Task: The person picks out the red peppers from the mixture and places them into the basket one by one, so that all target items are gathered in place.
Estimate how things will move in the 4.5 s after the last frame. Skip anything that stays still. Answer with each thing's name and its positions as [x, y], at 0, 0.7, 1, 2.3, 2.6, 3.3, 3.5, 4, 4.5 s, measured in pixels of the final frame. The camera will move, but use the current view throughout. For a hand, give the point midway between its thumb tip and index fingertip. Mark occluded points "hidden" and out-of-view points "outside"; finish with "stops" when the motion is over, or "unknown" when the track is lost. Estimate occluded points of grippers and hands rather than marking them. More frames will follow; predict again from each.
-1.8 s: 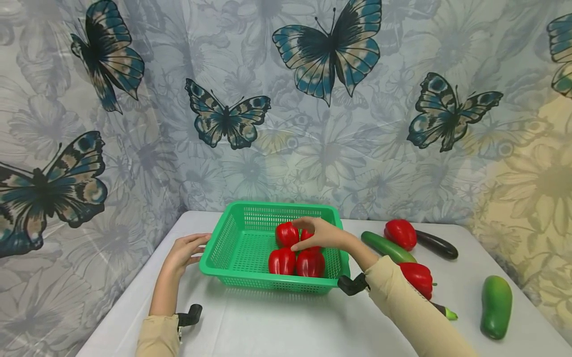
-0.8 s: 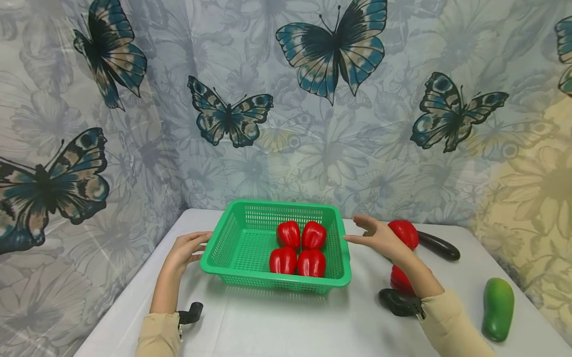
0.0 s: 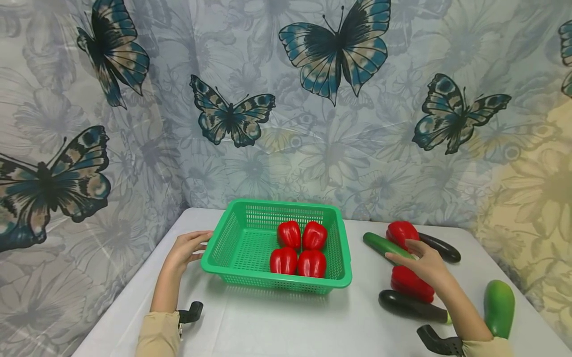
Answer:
red bell pepper: [411, 283] [412, 281] [416, 282] [418, 273] [415, 260] [386, 236] [374, 229] [346, 217] [319, 212]
right hand: [408, 248] [426, 271] [427, 273] [432, 264] [429, 251] [395, 230] [382, 223] [353, 211] [324, 207]

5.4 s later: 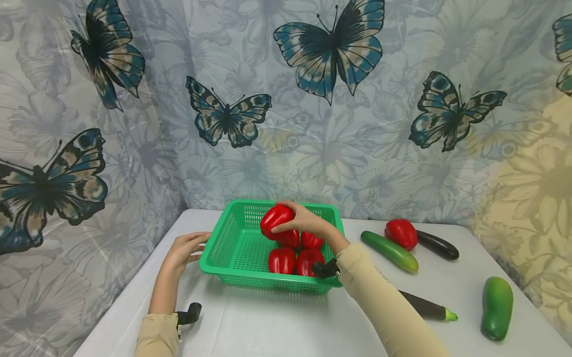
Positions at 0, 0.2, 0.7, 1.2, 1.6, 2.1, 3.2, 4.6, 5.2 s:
red bell pepper: [277, 221] [271, 224] [263, 231] [258, 240] [255, 245] [251, 257] stops
right hand: [282, 215] [275, 219] [267, 225] [260, 236] [257, 242] [259, 247] [261, 252] [273, 220] [301, 209]

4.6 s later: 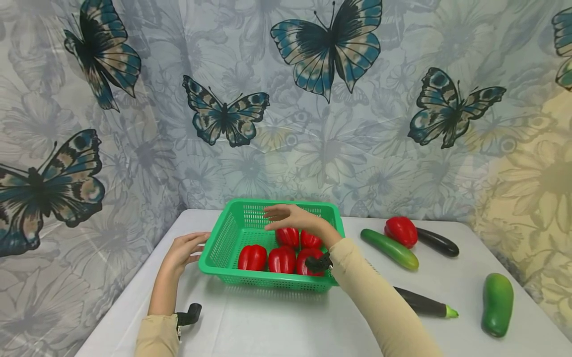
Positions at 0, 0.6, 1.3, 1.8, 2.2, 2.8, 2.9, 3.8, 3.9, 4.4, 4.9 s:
right hand: [272, 219] [299, 208] [343, 203] [376, 204] [397, 208] [411, 217] [411, 219] [419, 227] [418, 227] [417, 227] [421, 222]

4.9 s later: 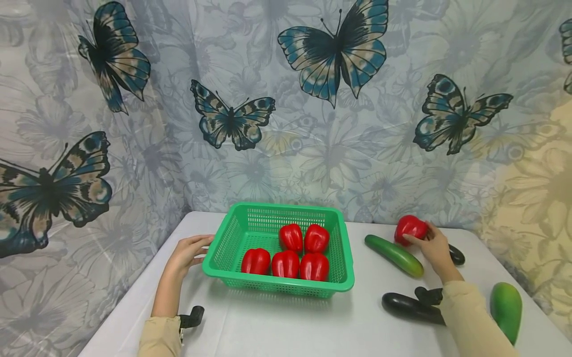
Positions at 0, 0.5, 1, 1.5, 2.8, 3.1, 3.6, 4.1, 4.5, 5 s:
red bell pepper: [411, 230] [391, 214] [357, 202] [329, 199] [282, 211] [277, 215] [271, 221] [267, 227] [266, 232] [265, 233]
right hand: [427, 228] [405, 211] [373, 199] [343, 196] [292, 207] [286, 211] [281, 215] [275, 222] [273, 227] [271, 230]

